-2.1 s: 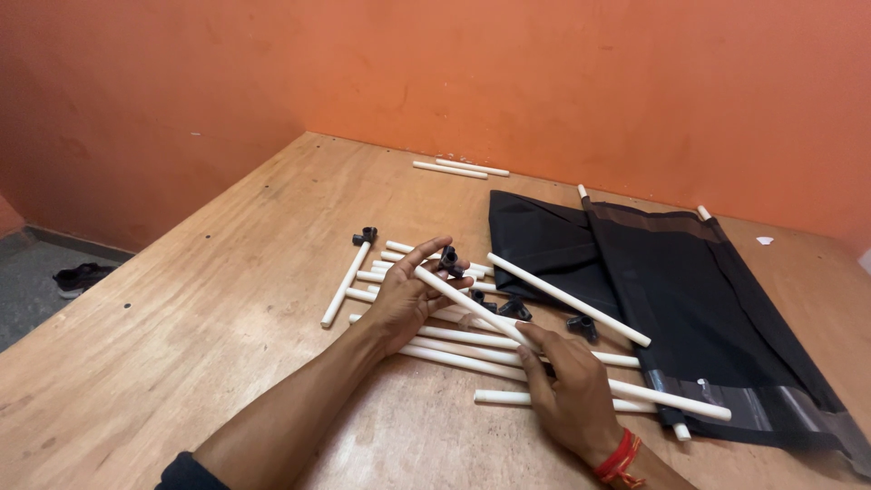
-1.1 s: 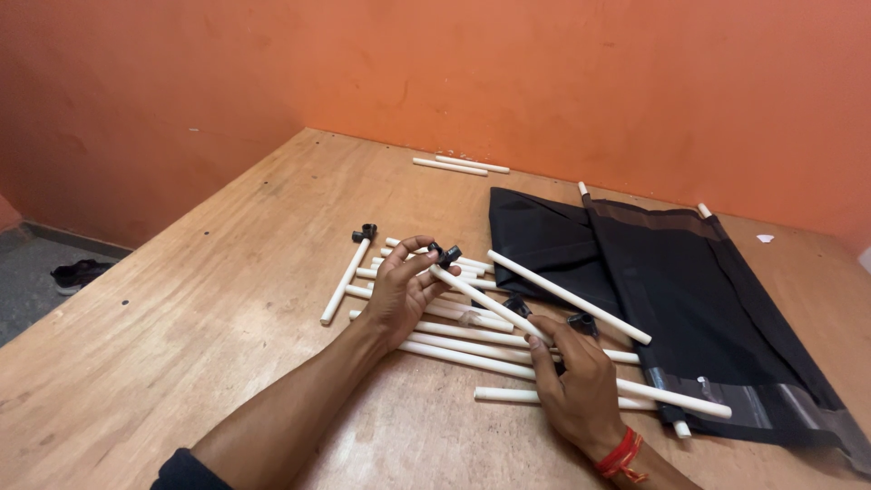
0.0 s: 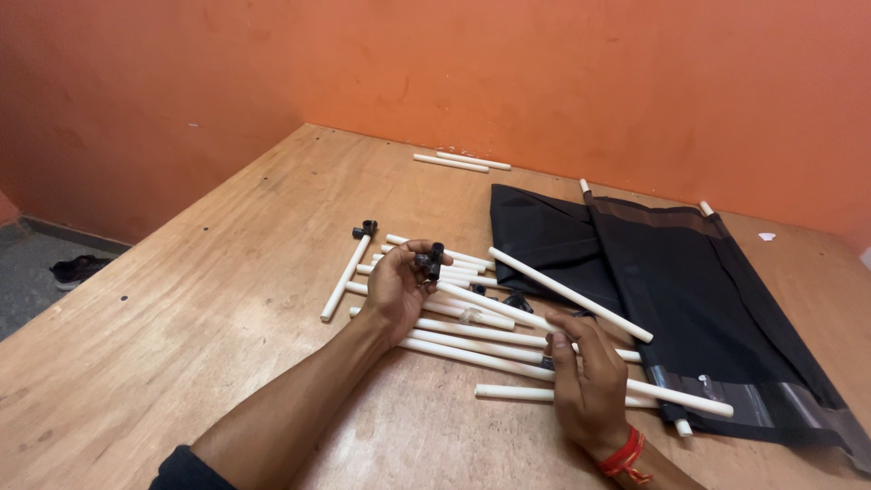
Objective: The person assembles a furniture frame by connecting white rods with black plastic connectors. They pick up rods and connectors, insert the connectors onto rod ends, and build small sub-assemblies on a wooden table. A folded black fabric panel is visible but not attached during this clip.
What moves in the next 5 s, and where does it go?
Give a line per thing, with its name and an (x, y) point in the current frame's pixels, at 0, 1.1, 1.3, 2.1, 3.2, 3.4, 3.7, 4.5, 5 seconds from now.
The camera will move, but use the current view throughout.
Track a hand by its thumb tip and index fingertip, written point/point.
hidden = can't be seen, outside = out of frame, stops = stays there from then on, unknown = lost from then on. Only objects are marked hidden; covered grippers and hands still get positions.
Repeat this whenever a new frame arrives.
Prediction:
left hand: (408, 254)/(432, 246) (418, 250)/(439, 243) (421, 239)/(444, 250) (415, 234)/(441, 259) (425, 235)/(436, 256) (431, 239)/(443, 258) (435, 242)/(458, 257) (435, 233)/(455, 254) (439, 235)/(458, 258)
right hand: (559, 334)/(549, 317) (551, 334)/(546, 314) (550, 333)/(547, 312) (526, 349)/(525, 323) (518, 357)/(524, 324) (521, 351)/(530, 327) (524, 349)/(533, 332) (524, 352)/(508, 373) (523, 355)/(507, 374)

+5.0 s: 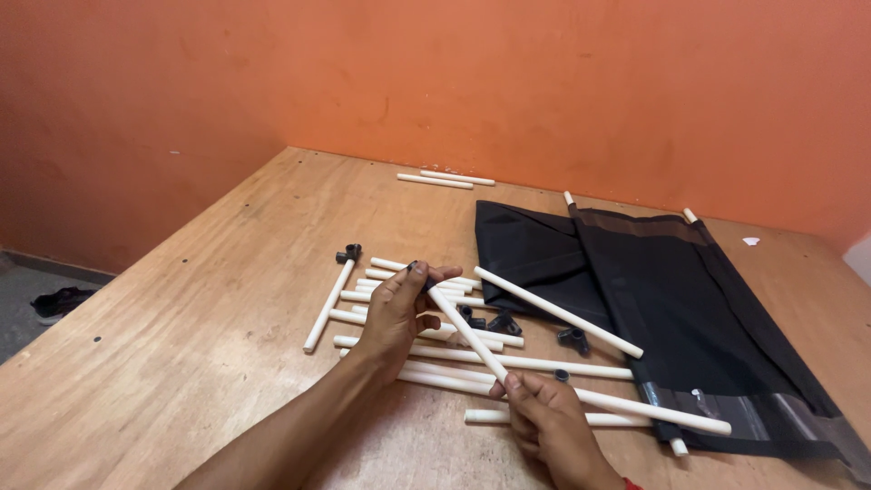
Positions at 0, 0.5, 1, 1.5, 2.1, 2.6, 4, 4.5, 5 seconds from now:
short white rod: (471, 336) (468, 337) (476, 335) (486, 315) (357, 218) (313, 266) (313, 286) stops
black plastic connector: (426, 283) (418, 275) (424, 272) (443, 249) (369, 151) (333, 232) (332, 243) stops
white rod with black connector: (634, 407) (634, 407) (634, 407) (634, 407) (634, 407) (634, 407) (603, 353) (580, 344) (439, 244)
left hand: (420, 263)/(441, 284) (422, 267)/(454, 285) (444, 284)/(438, 263) (458, 295)/(448, 269) (359, 223)/(371, 219) (312, 273)/(312, 274) (463, 343)/(455, 334) (529, 405)/(540, 388) (404, 279)/(420, 293)
right hand: (512, 380)/(497, 400) (508, 380)/(487, 399) (507, 377)/(487, 395) (513, 371)/(490, 382) (488, 385)/(476, 382) (516, 380)/(517, 372) (609, 364)/(609, 351) (588, 317)/(566, 320) (501, 380)/(507, 369)

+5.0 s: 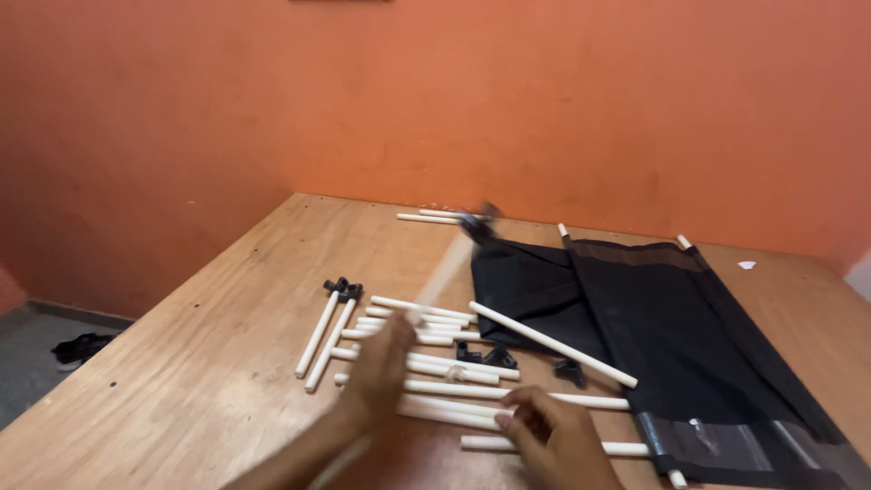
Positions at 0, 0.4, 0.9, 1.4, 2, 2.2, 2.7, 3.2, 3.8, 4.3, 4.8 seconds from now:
white rod with black connector: (433, 289) (290, 274) (308, 307) (301, 321) stops
white rod with black connector: (332, 339) (332, 339) (332, 339) (332, 339) (348, 317) (356, 317) (359, 306) (327, 335) stops
short white rod: (410, 324) (410, 324) (410, 324) (410, 324) (410, 324) (410, 324) (410, 324) (408, 339) (393, 305) (563, 417) (553, 409)
left hand: (403, 323)/(420, 335) (278, 300)/(279, 310) (298, 322)/(288, 333) (320, 309)/(304, 316) (372, 347)/(372, 333) (370, 339)/(372, 326) (356, 314)/(368, 311) (366, 342)/(375, 330) (365, 316)/(364, 316) (501, 457)/(509, 421) (459, 378)/(454, 350)
right hand: (503, 421)/(508, 409) (493, 445)/(497, 423) (492, 449)/(497, 427) (495, 451)/(497, 437) (511, 425)/(516, 417) (513, 425)/(516, 414) (509, 427)/(512, 417) (510, 428)/(514, 418) (509, 432)/(512, 416) (515, 430)/(509, 410) (524, 415)/(527, 421)

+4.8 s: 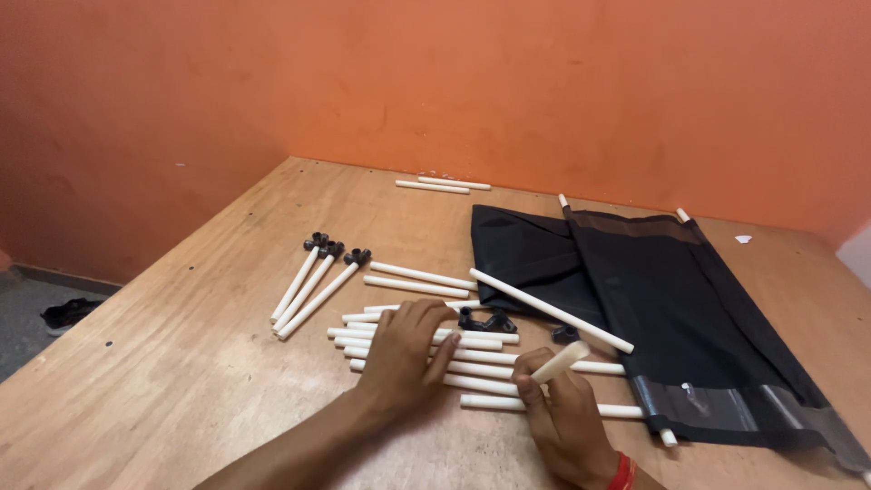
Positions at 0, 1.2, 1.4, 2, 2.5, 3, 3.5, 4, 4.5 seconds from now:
short white rod: (553, 367) (504, 368) (502, 370) (499, 370) (497, 358) stops
black plastic connector: (471, 320) (464, 320) (466, 322) (453, 326) (438, 308) (432, 314) (419, 317) (424, 308) (431, 309)
left hand: (456, 340)/(451, 313) (463, 358)/(473, 325) (463, 359)/(468, 324) (443, 335)/(442, 319) (424, 305)/(438, 293) (417, 293)/(433, 311) (409, 289)/(432, 304) (401, 288)/(429, 298) (415, 305)/(424, 302)
right hand: (520, 375)/(522, 381) (504, 383)/(511, 378) (503, 386)/(511, 380) (503, 388)/(509, 377) (511, 379)/(512, 358) (510, 375)/(514, 362) (509, 377)/(513, 363) stops

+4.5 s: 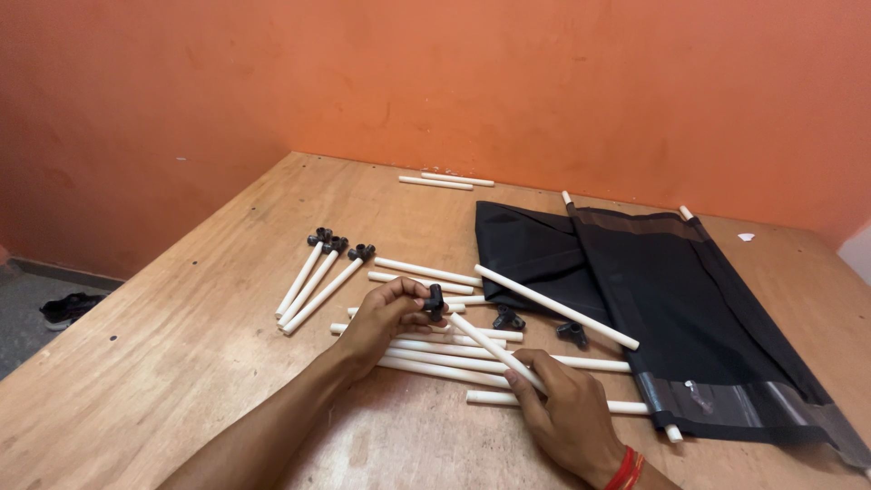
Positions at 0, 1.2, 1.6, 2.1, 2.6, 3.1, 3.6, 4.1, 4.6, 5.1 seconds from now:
short white rod: (501, 354) (477, 384) (517, 360) (509, 384) (499, 360) (507, 347) (508, 350) (503, 348) (506, 351) (506, 357)
black plastic connector: (572, 333) (572, 333) (572, 333) (570, 318) (470, 311) (445, 314) (452, 318) (451, 308) stops
long white rod: (557, 306) (557, 306) (557, 306) (557, 297) (501, 302) stops
left hand: (418, 298)/(427, 295) (447, 332)/(452, 295) (544, 351)/(555, 315) (564, 328)/(567, 311) (483, 327)/(481, 292) (456, 317)/(454, 304) (449, 309)/(454, 301) (451, 308)/(456, 296) (455, 313)/(464, 306) (457, 315)/(469, 308)
right hand: (510, 375)/(513, 357) (496, 407)/(500, 390) (525, 376)/(528, 364) (517, 399)/(528, 384) (513, 381)/(520, 366) (519, 369)/(525, 355) (517, 371)/(524, 356) (519, 374)/(526, 359) (519, 374)/(527, 357) (516, 375)/(515, 372)

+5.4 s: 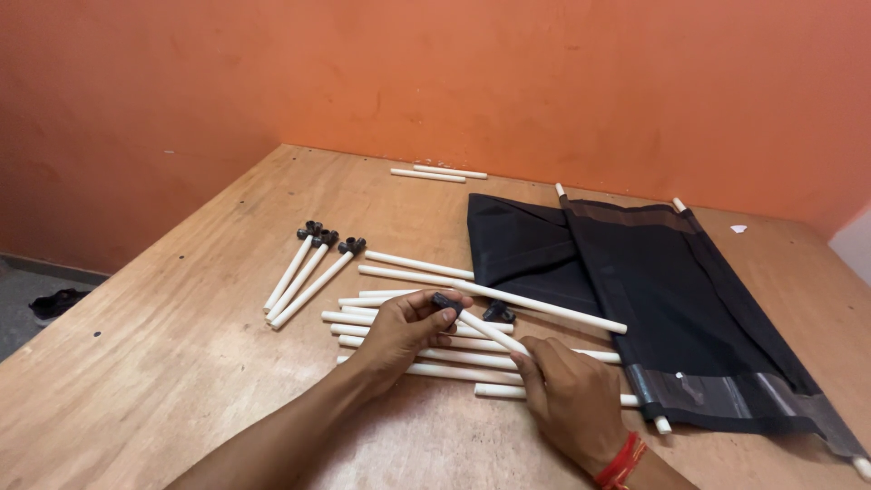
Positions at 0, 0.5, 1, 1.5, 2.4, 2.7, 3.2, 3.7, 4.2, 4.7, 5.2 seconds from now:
short white rod: (297, 283) (297, 283) (297, 283) (297, 283) (297, 283) (297, 283) (297, 283) (297, 283) (309, 279) stops
short white rod: (504, 340) (498, 349) (493, 351) (496, 337) (262, 278) (266, 280) (270, 284) (288, 261) (289, 255) (298, 257) (301, 258)
black plastic connector: (446, 305) (447, 306) (448, 306) (462, 289) (259, 223) (274, 232) (283, 240) (286, 239) (288, 240) (298, 244) (301, 244)
left hand: (454, 312)/(465, 302) (455, 314)/(471, 305) (455, 314)/(471, 306) (480, 337)/(497, 324) (266, 254)/(265, 259) (276, 254)/(268, 254) (281, 253)/(268, 260) (333, 297)/(283, 270) (330, 289)/(287, 271) (330, 290)/(290, 274) (329, 289)/(294, 276)
right hand: (517, 355)/(524, 349) (514, 367)/(511, 363) (513, 365)/(502, 392) (516, 362)/(495, 375) (493, 382)/(481, 382) (494, 380)/(482, 381) (490, 385)/(482, 388) (488, 388)/(480, 385) (487, 387)/(480, 386) (487, 391)/(478, 382) (485, 395)/(479, 387)

